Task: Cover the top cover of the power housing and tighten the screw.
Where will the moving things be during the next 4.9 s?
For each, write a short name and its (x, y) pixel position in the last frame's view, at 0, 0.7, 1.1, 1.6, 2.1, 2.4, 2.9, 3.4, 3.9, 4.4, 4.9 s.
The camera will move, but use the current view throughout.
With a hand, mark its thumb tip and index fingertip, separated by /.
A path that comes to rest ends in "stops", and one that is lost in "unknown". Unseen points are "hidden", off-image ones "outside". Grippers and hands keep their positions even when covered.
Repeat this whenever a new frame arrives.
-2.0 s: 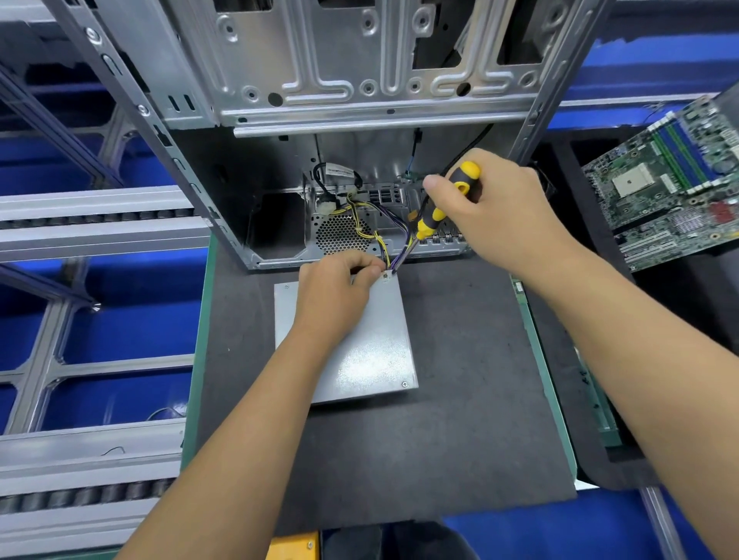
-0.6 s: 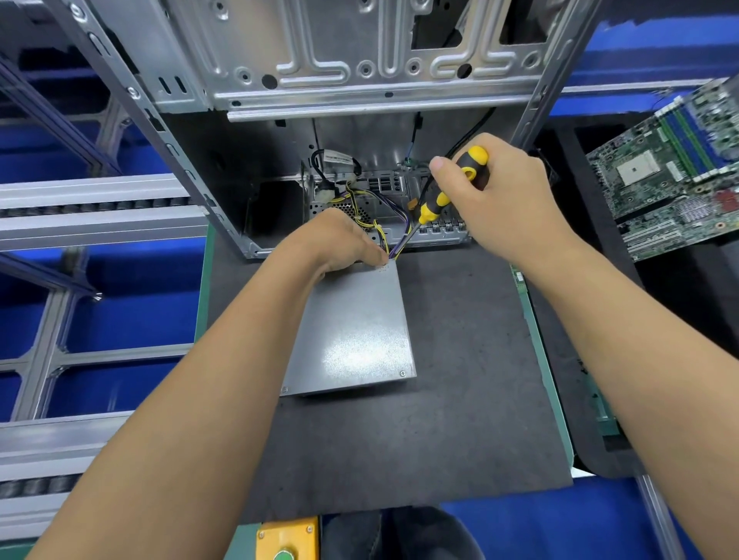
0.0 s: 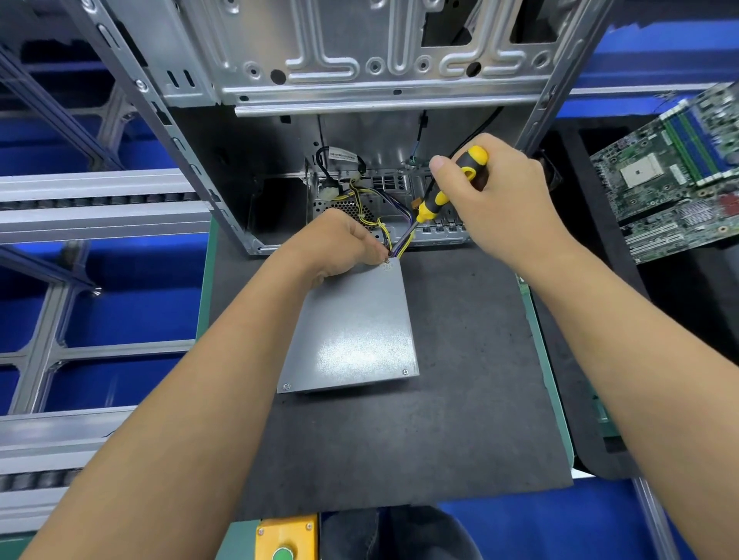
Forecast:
yellow and black screwdriver: (432, 206) (429, 207) (429, 206) (425, 207) (410, 218) (403, 220) (392, 234) (421, 195) (419, 215) (415, 217) (403, 230)
left hand: (383, 258)/(385, 258) (381, 261)/(387, 257) (385, 262)/(389, 258) (381, 259)/(387, 255) (381, 260)/(389, 257) (408, 287)/(387, 257) (410, 282)/(385, 256) (387, 259)/(385, 254) (385, 254)/(387, 256) stops
right hand: (441, 157)/(462, 184) (437, 161)/(457, 189) (432, 162)/(451, 185) (421, 170)/(449, 166) (396, 177)/(450, 186) (375, 187)/(401, 177) (376, 212)/(396, 193) (404, 140)/(450, 155) (406, 169)/(444, 187) (399, 172)/(441, 190) (400, 211)/(403, 204)

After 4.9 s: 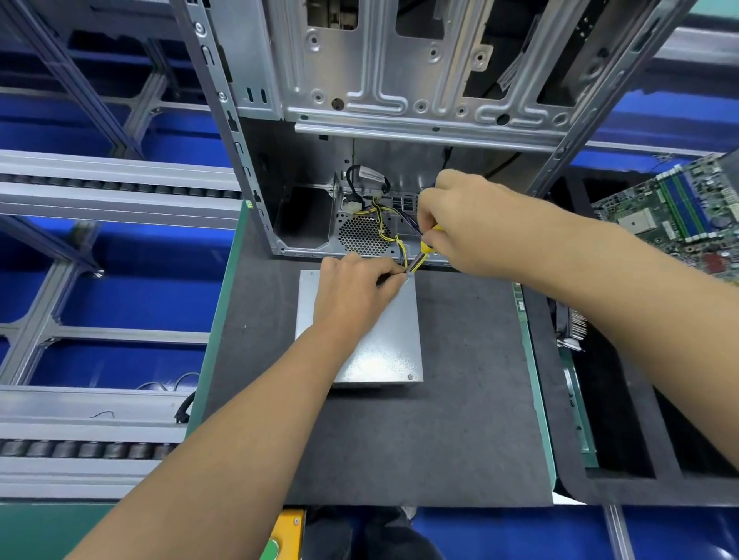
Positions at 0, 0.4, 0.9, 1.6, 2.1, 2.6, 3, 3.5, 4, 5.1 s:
yellow and black screwdriver: (426, 247) (424, 235) (424, 243) (417, 239) (431, 221) (434, 206) (449, 211) (436, 213) (423, 233) (510, 335)
left hand: (404, 266)/(401, 273) (405, 268)/(402, 270) (413, 277)/(402, 270) (426, 279)/(411, 243) (428, 236)/(410, 183) (431, 239)/(406, 204) (444, 250)/(421, 201) (426, 245)/(408, 202) (416, 248)/(406, 187) (396, 378)/(403, 376)
right hand: (426, 230)/(429, 224) (417, 228)/(425, 215) (400, 227)/(441, 214) (413, 228)/(424, 208) (424, 199)/(432, 193) (416, 207)/(464, 212) (418, 211)/(468, 212) (413, 224)/(440, 199) (413, 206)/(422, 195) (491, 329)/(485, 345)

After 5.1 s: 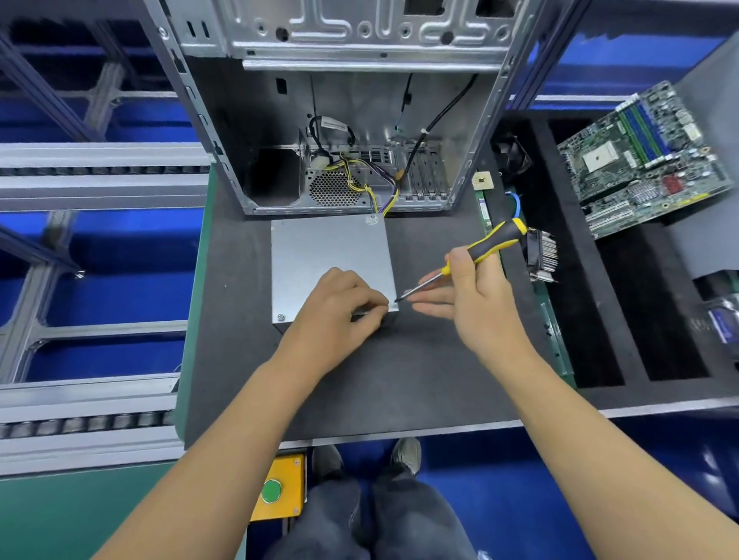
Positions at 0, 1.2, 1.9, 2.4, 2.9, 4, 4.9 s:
yellow and black screwdriver: (473, 253) (418, 256) (411, 252) (393, 274) (401, 274) (401, 256) (398, 264)
left hand: (373, 312)/(380, 309) (379, 307)/(383, 308) (389, 304)/(380, 306) (390, 305)/(387, 301) (388, 311)/(385, 303) (412, 276)/(408, 253) (422, 284)/(396, 221)
right hand: (455, 249)/(451, 266) (392, 273)/(406, 258) (386, 273)/(391, 202) (378, 251)/(375, 240) (387, 248)/(401, 235) (380, 214)/(407, 205) (375, 221)/(423, 213)

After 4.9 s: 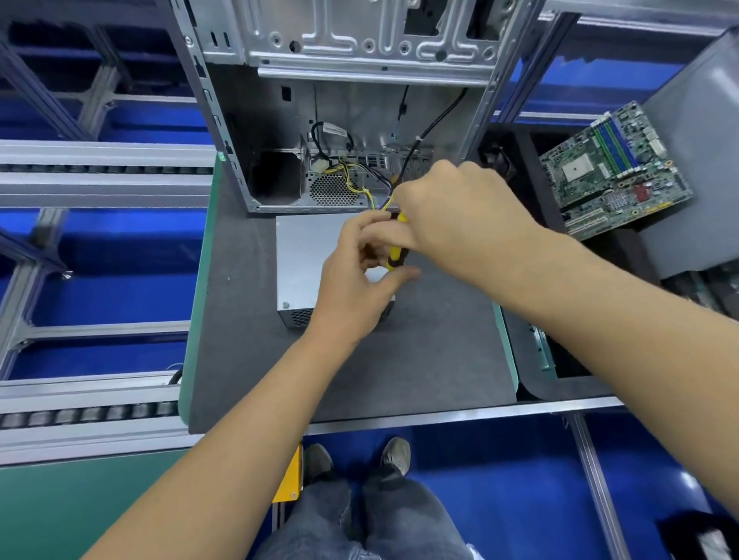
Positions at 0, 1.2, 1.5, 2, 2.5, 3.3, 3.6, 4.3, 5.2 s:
yellow and black screwdriver: (397, 252) (396, 258) (389, 246) (346, 257) (330, 261) (277, 271) (282, 256) (354, 238) (580, 285)
left hand: (418, 272)/(396, 215) (382, 267)/(382, 217) (345, 263)/(341, 232) (269, 312)/(271, 298) (280, 308)/(282, 301) (281, 309)/(282, 298) (283, 308)/(282, 297) (285, 298)/(289, 294) (501, 293)/(513, 283)
right hand: (378, 213)/(420, 207) (377, 241)/(414, 230) (370, 254)/(378, 232) (357, 227)/(371, 224) (339, 230)/(354, 226) (251, 242)/(275, 239) (258, 278)/(270, 251) (355, 236)/(356, 229) (561, 317)/(578, 314)

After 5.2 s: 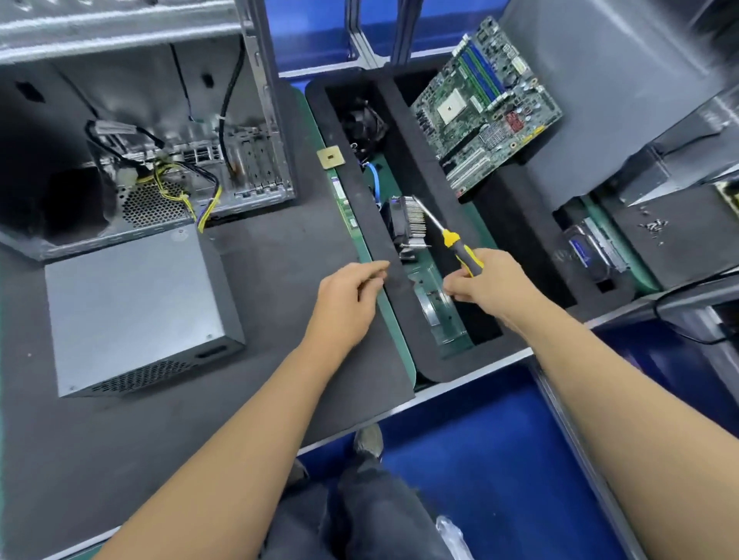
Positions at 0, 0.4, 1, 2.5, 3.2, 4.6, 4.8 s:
yellow and black screwdriver: (458, 247) (504, 248) (496, 246) (367, 226) (162, 261) (138, 295) (117, 295)
small metal screw: hidden hidden hidden (290, 220) (44, 277) (55, 373) (73, 375)
left hand: (373, 280)/(386, 263) (416, 262)/(417, 270) (421, 270)/(426, 268) (290, 226)/(289, 218) (55, 285)/(36, 273) (72, 375)/(45, 373) (84, 381)/(66, 375)
right hand: (448, 286)/(462, 280) (487, 274)/(487, 275) (480, 265)/(479, 273) (371, 231)/(375, 224) (166, 247)/(184, 254) (104, 305)/(123, 308) (91, 313)/(112, 310)

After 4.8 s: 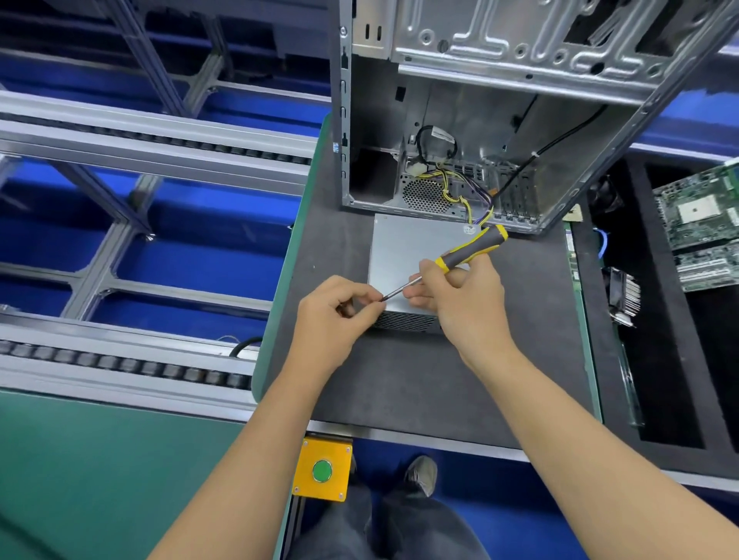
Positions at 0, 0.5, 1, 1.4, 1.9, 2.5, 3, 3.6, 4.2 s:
yellow and black screwdriver: (451, 259) (411, 260) (394, 256) (389, 260) (379, 284) (386, 269) (393, 245) (392, 268) (375, 282)
left hand: (381, 307)/(383, 298) (377, 311)/(379, 300) (380, 307)/(376, 296) (376, 303)/(373, 298) (376, 306)/(372, 298) (385, 276)/(390, 260) (389, 277)/(394, 254) (353, 300)/(350, 273) (363, 300)/(369, 290)
right hand: (426, 263)/(440, 267) (387, 275)/(406, 264) (372, 273)/(393, 257) (383, 250)/(377, 222) (361, 255)/(368, 249) (370, 230)/(411, 227) (377, 258)/(423, 233) (369, 235)/(404, 231) (361, 244)/(381, 241)

